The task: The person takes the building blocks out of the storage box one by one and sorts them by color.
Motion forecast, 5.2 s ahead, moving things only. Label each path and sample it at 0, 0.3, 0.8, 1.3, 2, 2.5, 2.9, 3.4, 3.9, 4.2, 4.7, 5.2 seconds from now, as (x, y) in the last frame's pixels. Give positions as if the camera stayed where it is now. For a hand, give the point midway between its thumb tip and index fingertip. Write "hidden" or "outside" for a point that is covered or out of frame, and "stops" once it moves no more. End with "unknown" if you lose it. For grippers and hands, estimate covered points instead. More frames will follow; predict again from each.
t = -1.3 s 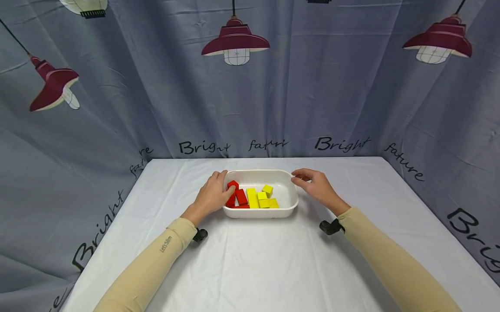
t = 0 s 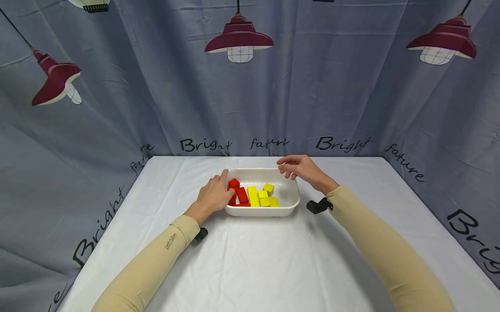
yellow cube block: (269, 188) (269, 188) (269, 188) (269, 188) (267, 188) (265, 186) (264, 186) (264, 185) (264, 185) (264, 183) (267, 176) (277, 171)
right hand: (284, 165) (280, 166) (276, 170) (272, 178) (275, 187) (273, 187) (272, 188) (270, 187) (270, 184) (270, 182) (274, 175) (285, 169)

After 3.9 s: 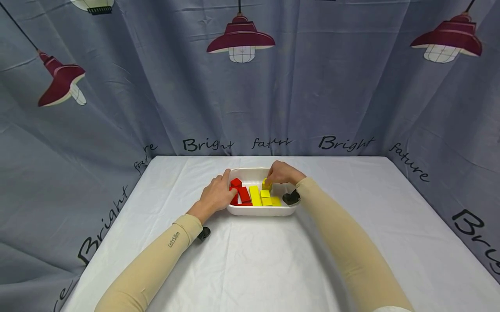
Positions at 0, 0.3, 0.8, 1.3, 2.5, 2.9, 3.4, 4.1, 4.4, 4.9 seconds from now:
yellow cube block: (266, 185) (266, 183) (268, 176) (279, 170) (305, 171) (305, 177) (305, 178) (303, 173) stops
right hand: (272, 184) (272, 181) (276, 175) (287, 168) (313, 168) (314, 174) (312, 174) (312, 172) (310, 170) (307, 167)

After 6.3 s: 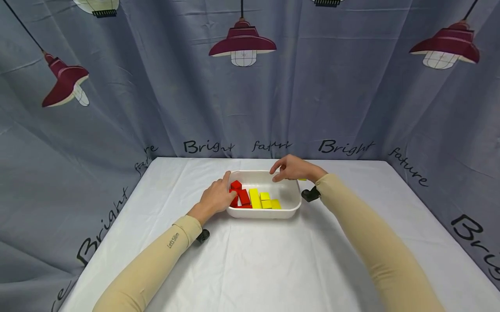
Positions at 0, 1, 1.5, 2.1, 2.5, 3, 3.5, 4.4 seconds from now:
yellow cube block: (265, 196) (265, 196) (265, 196) (264, 194) (263, 193) (262, 192) (263, 192) (271, 184)
right hand: (278, 178) (268, 191) (269, 196) (271, 194) (270, 192) (269, 191) (269, 192) (277, 184)

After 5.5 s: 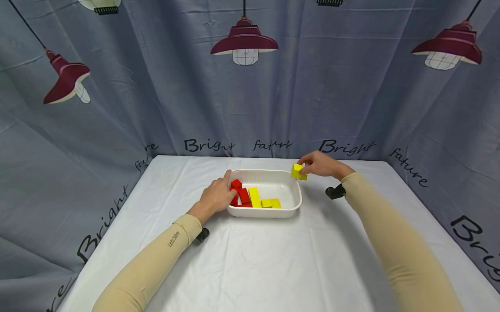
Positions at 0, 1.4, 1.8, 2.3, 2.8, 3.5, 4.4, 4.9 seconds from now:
yellow cube block: (297, 171) (316, 174) stops
right hand: (305, 170) (325, 173) (324, 175) (323, 174) (323, 173) (316, 169) (294, 175) (283, 186)

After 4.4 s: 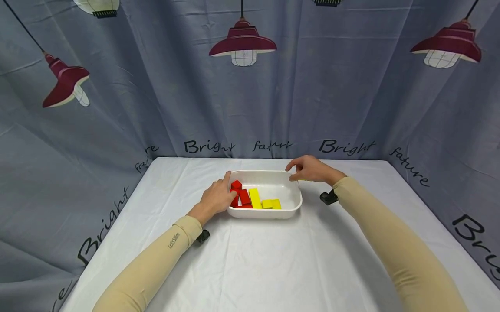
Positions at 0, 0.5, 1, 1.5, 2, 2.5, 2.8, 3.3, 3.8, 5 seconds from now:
yellow cube block: (267, 204) (267, 204) (267, 204) (267, 204) (266, 204) (266, 203) (266, 202) (266, 202) (267, 200) (278, 182)
right hand: (294, 176) (283, 186) (275, 196) (274, 204) (274, 206) (273, 205) (274, 204) (273, 203) (273, 199) (287, 182)

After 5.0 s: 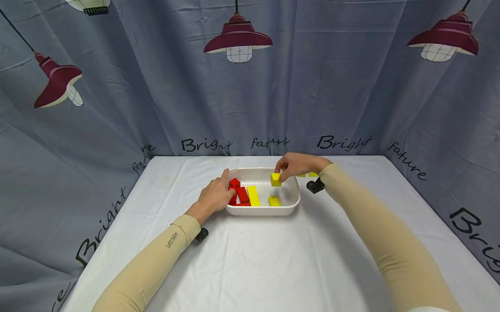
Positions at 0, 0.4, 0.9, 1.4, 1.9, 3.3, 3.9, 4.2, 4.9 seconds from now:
yellow cube block: (276, 179) (285, 172) (299, 167) (313, 166) (321, 167) (325, 173) stops
right hand: (284, 179) (294, 172) (308, 166) (320, 166) (330, 167) (334, 171) (334, 170) (334, 168) (323, 166)

